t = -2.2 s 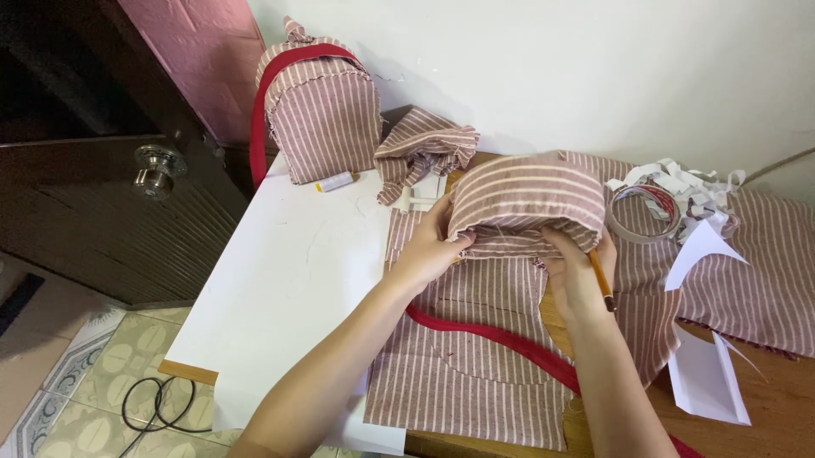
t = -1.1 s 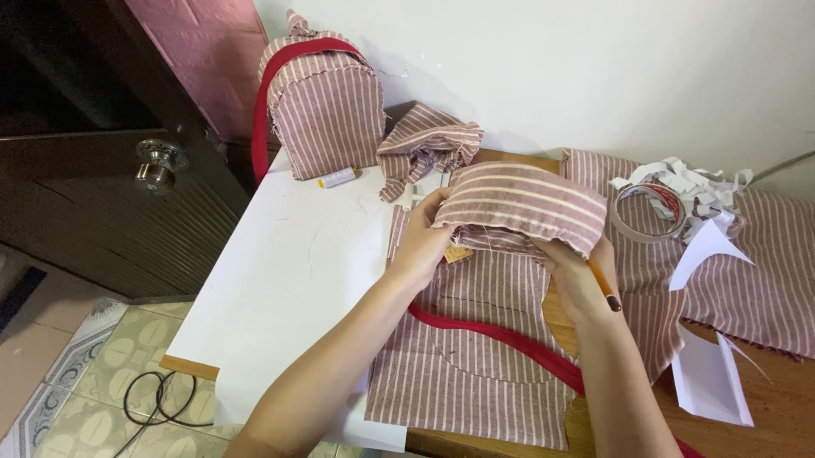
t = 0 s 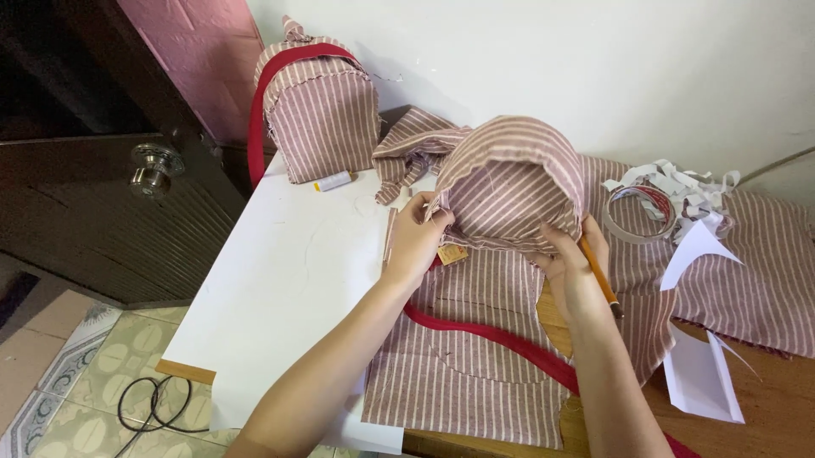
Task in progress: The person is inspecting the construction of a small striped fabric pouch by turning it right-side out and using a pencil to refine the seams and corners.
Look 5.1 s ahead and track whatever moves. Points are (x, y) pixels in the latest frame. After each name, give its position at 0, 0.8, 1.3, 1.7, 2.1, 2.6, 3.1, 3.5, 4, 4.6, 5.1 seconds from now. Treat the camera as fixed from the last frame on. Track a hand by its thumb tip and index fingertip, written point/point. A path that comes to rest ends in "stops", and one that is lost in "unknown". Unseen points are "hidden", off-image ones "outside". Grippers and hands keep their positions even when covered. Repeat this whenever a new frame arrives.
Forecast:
striped fabric loop band: (512, 181) (518, 205) (507, 192) (523, 198) (526, 200) (515, 204) (513, 216) (497, 228) (504, 235) (507, 236) (506, 242)
rounded striped fabric panel: (507, 201) (505, 235) (502, 214) (524, 214) (523, 216) (511, 223) (508, 239) (490, 245) (497, 255) stops
orange pencil: (597, 271) (557, 283) (583, 274) (577, 274) (598, 273) (602, 275) (612, 271) (580, 266) (581, 264) (591, 265) (592, 269)
left hand: (451, 219)/(451, 203) (461, 201)/(447, 198) (448, 211)/(440, 185) (468, 217)/(453, 172) (465, 203)/(446, 160) (446, 199)/(454, 162) (443, 207)/(453, 164) (449, 209)/(456, 181) (462, 226)/(466, 196) (464, 222)/(471, 198) (469, 235)/(481, 192)
right hand: (541, 224)/(558, 199) (520, 234)/(555, 221) (521, 236)/(552, 201) (522, 222)/(571, 218) (533, 226)/(580, 189) (539, 226)/(574, 216) (553, 238)/(597, 229) (536, 238)/(580, 234) (560, 228)/(583, 244) (568, 230)/(597, 244) (564, 231)/(594, 249)

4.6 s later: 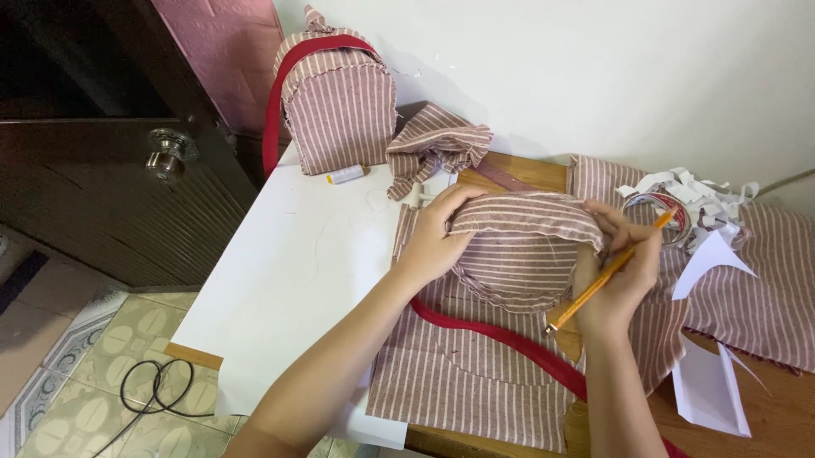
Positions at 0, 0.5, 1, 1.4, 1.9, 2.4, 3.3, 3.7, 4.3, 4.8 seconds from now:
striped fabric loop band: (525, 238) (523, 244) (520, 249) (522, 249) (507, 238) (505, 230) (516, 246) (518, 256) (519, 263) (523, 267)
rounded striped fabric panel: (516, 258) (515, 262) (511, 270) (513, 271) (504, 257) (505, 245) (511, 264) (516, 275) (514, 281) (518, 288)
orange pencil: (610, 271) (610, 275) (597, 271) (621, 276) (594, 270) (596, 268) (605, 286) (604, 288) (598, 293) (616, 295)
left hand: (481, 221)/(489, 197) (486, 235)/(501, 193) (487, 234)/(498, 205) (487, 231)/(495, 206) (470, 218)/(483, 188) (478, 218)/(484, 186) (484, 228)/(498, 196) (494, 237)/(516, 202) (503, 238)/(512, 218) (499, 248)/(507, 227)
right hand: (588, 235)/(618, 251) (582, 236)/(613, 255) (583, 250)/(594, 260) (581, 236)/(624, 243) (551, 248)/(591, 240) (564, 234)/(594, 242) (574, 239)/(604, 256) (569, 239)/(597, 264) (567, 235)/(591, 259) (566, 232)/(601, 243)

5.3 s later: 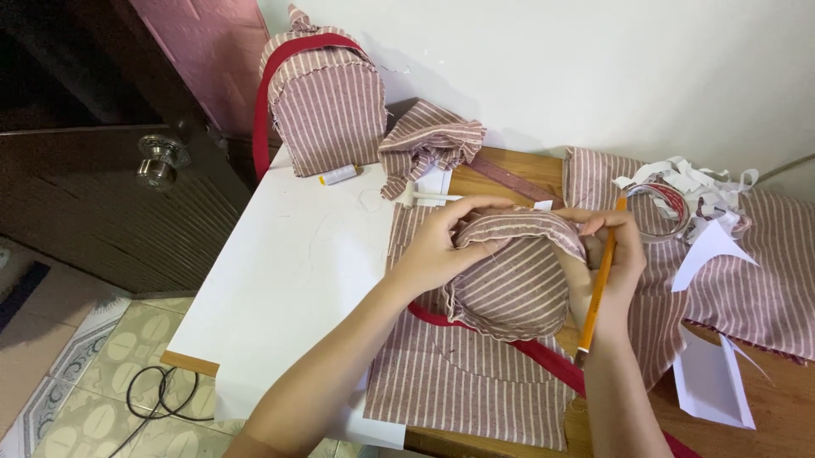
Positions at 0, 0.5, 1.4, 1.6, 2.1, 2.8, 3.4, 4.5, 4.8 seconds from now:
striped fabric loop band: (513, 261) (512, 264) (515, 261) (516, 261) (512, 269) (512, 264) (532, 253) (518, 244) (515, 238)
rounded striped fabric panel: (512, 280) (508, 285) (509, 284) (510, 288) (509, 296) (516, 283) (549, 258) (525, 242) (517, 248)
orange pencil: (602, 277) (583, 278) (598, 276) (595, 279) (598, 284) (692, 291) outside (698, 295) (684, 290)
left hand: (502, 253)/(509, 202) (491, 247)/(509, 214) (501, 249)/(511, 214) (504, 252)/(515, 213) (499, 246)/(507, 227) (494, 251)/(499, 212) (513, 249)/(498, 193) (481, 228)/(474, 162) (469, 213)/(481, 169)
right hand: (552, 227)/(587, 231) (547, 238)/(578, 239) (545, 240)/(560, 220) (537, 246)/(552, 217) (552, 258)/(550, 233) (538, 253)/(555, 215) (592, 229)/(623, 208) (551, 224)/(565, 209) (545, 240)/(563, 207)

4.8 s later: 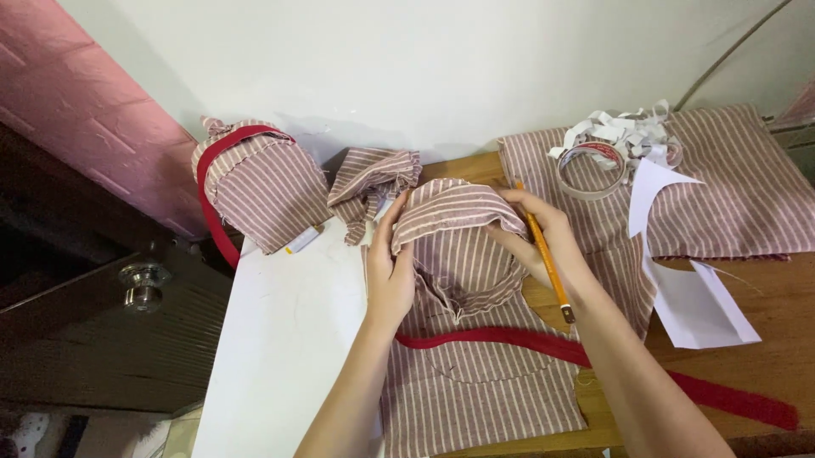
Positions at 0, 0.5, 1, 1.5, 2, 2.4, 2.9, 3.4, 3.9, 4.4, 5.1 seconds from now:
striped fabric loop band: (458, 242) (454, 240) (470, 214) (419, 218) (448, 229) (462, 243) (452, 244) (455, 245) (439, 240) (439, 240) (450, 251)
rounded striped fabric panel: (463, 249) (459, 238) (467, 207) (418, 201) (445, 214) (460, 230) (454, 246) (458, 255) (446, 243) (433, 229) (449, 250)
orange pencil: (542, 252) (550, 252) (569, 242) (505, 260) (484, 308) stops
left hand: (409, 234)/(404, 193) (403, 229)/(395, 193) (414, 222)/(403, 195) (369, 223)/(359, 198) (388, 220)/(386, 196) (423, 230)/(399, 191) (403, 225)/(393, 192) (420, 244)/(410, 200) (406, 225)/(382, 197) (393, 221)/(367, 195) (412, 232)/(387, 192)
right hand: (485, 233)/(489, 199) (483, 231)/(487, 198) (535, 182)/(525, 181) (516, 244)/(502, 217) (523, 197)/(497, 181) (493, 224)/(499, 181) (489, 243)/(483, 201) (489, 235)/(480, 189) (478, 241)/(488, 199) (494, 221)/(484, 192) (474, 253)/(467, 228)

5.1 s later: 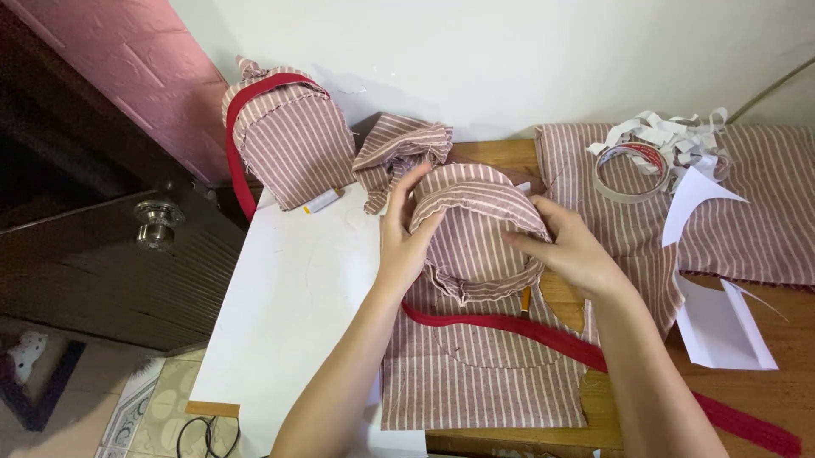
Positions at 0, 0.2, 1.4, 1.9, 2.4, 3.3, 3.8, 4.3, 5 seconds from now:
striped fabric loop band: (481, 234) (479, 234) (498, 239) (492, 237) (496, 236) (491, 238) (490, 246) (487, 246) (488, 254)
rounded striped fabric panel: (480, 233) (481, 234) (498, 249) (496, 248) (499, 247) (498, 249) (501, 263) (503, 270) (501, 278)
left hand: (446, 209)/(426, 163) (445, 213)/(438, 177) (458, 227)/(459, 183) (432, 218)/(454, 184) (450, 230)/(455, 185) (428, 226)/(451, 189) (443, 223)/(451, 201) (441, 214)/(452, 207) (453, 222)/(467, 213)
right hand: (505, 240)/(500, 213) (508, 237)/(511, 194) (549, 212)/(534, 188) (540, 218)/(523, 190) (551, 220)/(531, 179) (533, 224)/(517, 184) (523, 221)/(524, 202) (520, 233)/(515, 209) (525, 245)/(509, 223)

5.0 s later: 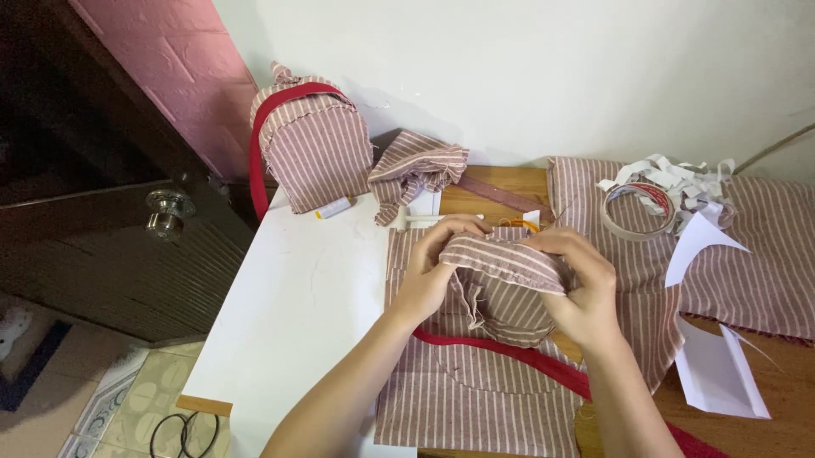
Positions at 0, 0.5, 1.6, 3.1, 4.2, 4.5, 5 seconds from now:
striped fabric loop band: (502, 277) (501, 276) (497, 266) outside (327, 304) (312, 242) (471, 175)
rounded striped fabric panel: (513, 303) (512, 300) (505, 277) (542, 430) (468, 290) (458, 264) (502, 218)
left hand: (472, 243)/(485, 236) (470, 243)/(478, 248) (449, 221)/(461, 220) outside (349, 348)/(345, 311) (314, 277)/(308, 269) (450, 243)/(444, 245)
right hand: (538, 272)/(525, 250) (535, 269)/(525, 250) (548, 248)/(535, 232) (676, 444)/outside (513, 281)/(498, 250) (502, 231)/(492, 210) (550, 220)/(550, 213)

